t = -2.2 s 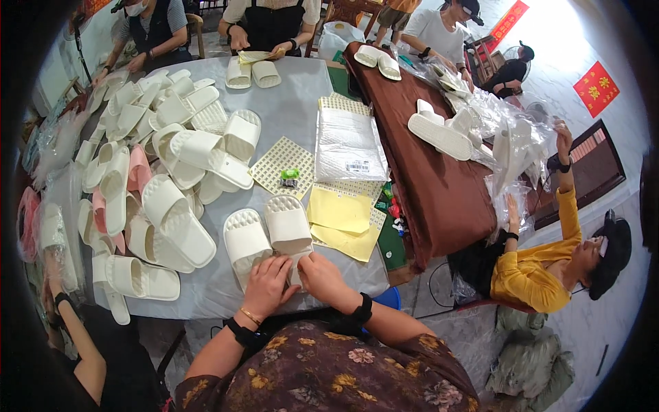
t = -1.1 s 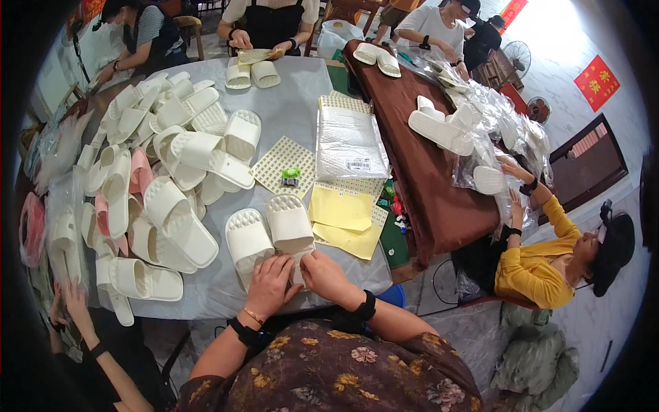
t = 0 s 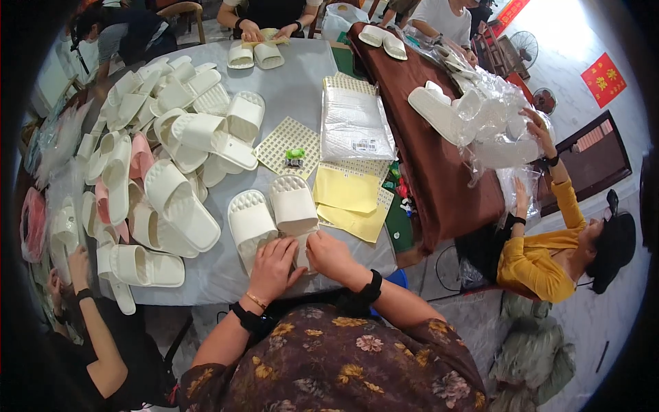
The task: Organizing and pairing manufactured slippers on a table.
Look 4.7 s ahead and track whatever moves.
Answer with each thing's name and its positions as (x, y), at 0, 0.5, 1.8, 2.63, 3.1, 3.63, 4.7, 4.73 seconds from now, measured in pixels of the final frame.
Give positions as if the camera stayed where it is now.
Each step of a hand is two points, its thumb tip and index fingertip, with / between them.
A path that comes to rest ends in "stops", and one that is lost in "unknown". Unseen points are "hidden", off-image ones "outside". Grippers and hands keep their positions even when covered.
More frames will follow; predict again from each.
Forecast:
right hand: (307, 249)/(312, 245) (307, 252)/(312, 249) (401, 236)/(402, 238) (398, 217)/(401, 218) (350, 175)/(350, 173) stops

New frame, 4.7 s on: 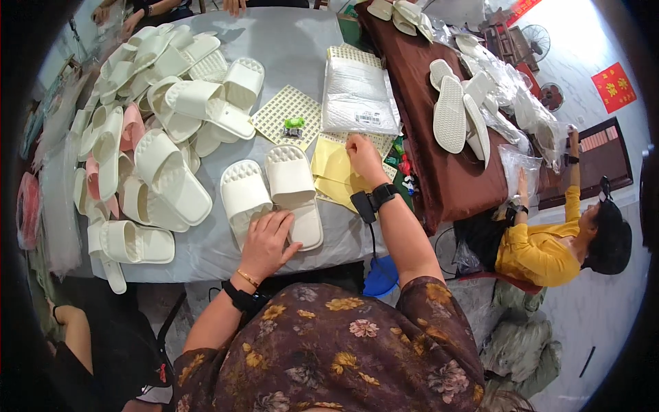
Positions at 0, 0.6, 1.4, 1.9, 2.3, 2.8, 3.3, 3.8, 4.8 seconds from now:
left hand: (298, 244)/(291, 216) (298, 244)/(291, 216) (298, 244)/(291, 216) (300, 242)/(293, 213) (300, 243)/(293, 212) (302, 242)/(292, 203) (302, 242)/(295, 216) (301, 242)/(296, 217) (299, 220)/(271, 193)
right hand: (350, 148)/(350, 145) (351, 149)/(350, 145) (352, 152)/(352, 148) (319, 207)/(320, 201) (313, 215)/(309, 208) (313, 216)/(308, 210) (312, 212)/(306, 208) (306, 204)/(312, 200) (321, 209)/(325, 209)

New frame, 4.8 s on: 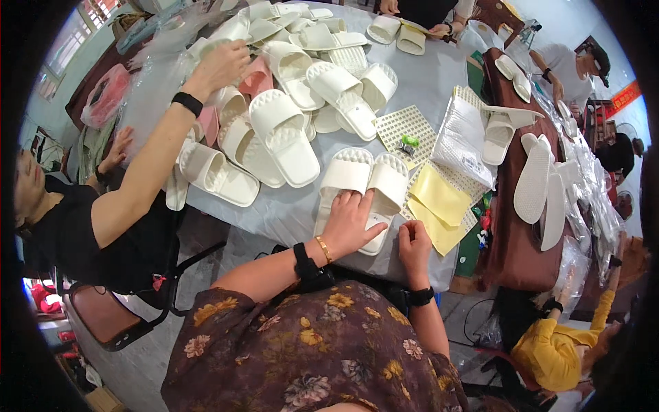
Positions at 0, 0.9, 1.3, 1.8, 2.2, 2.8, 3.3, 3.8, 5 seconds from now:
white slipper: (343, 185) (233, 92) stops
white slipper: (384, 199) (289, 72) stops
white slipper: (532, 180) (532, 180) (534, 182) (523, 214) (519, 214) (417, 237) (388, 183) (356, 204) (336, 194)
white slipper: (554, 210) (554, 210) (554, 210) (551, 206) (548, 201) (384, 218) (386, 244) (373, 252) (378, 201)
left hand: (383, 226)/(369, 192) (270, 117)/(261, 93) (303, 178)/(307, 156) (298, 189)/(301, 171) (304, 202)/(310, 185) (360, 236)/(370, 188) (365, 251)/(373, 247) (351, 247)/(347, 230) (362, 222)/(361, 213)
right hand: (403, 227)/(405, 228) (479, 222)/(489, 216) (521, 216)/(535, 198) (552, 240)/(547, 240) (551, 237)/(544, 239) (451, 198)/(449, 200) (445, 176)/(433, 176) (407, 197)/(408, 196) (396, 207)/(403, 184)

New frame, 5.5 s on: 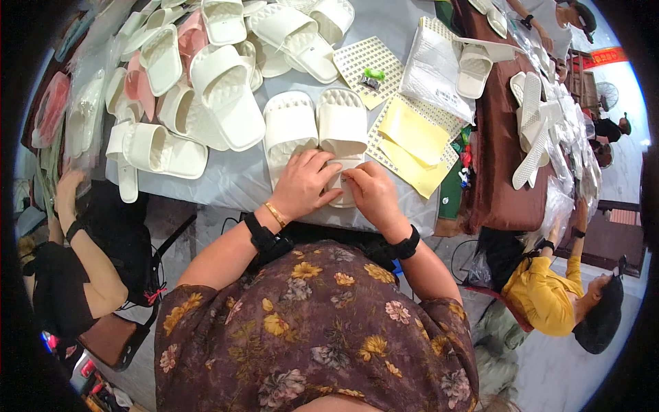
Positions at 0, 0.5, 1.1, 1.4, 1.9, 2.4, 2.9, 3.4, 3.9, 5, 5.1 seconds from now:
left hand: (338, 191)/(338, 167) (337, 192)/(337, 166) (338, 191)/(338, 165) (338, 191)/(338, 165) (339, 191)/(336, 165) (339, 190)/(343, 171) (334, 187)/(334, 174) (334, 173)/(331, 152) (351, 170)/(330, 136) (241, 117)/(251, 95) (235, 113)/(245, 92)
right hand: (351, 180)/(349, 175) (345, 179)/(349, 179) (356, 178)/(358, 178) (351, 169)/(353, 169) (353, 163)/(356, 159) (353, 163)/(357, 158) (349, 164)/(356, 158) (356, 163)/(360, 162) (374, 164)/(373, 164) (395, 163)/(393, 163) (403, 162)/(402, 161)

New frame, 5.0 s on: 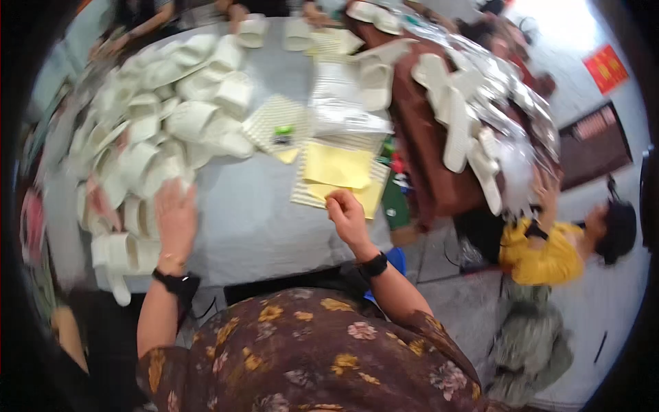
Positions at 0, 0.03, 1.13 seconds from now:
white slipper: (485, 171) (485, 171) (531, 134)
left hand: (191, 207)/(192, 185) (185, 204)/(186, 183) (206, 228)/(199, 201)
right hand: (331, 199)/(330, 200) (337, 196)/(336, 195) (550, 144)/(560, 131)

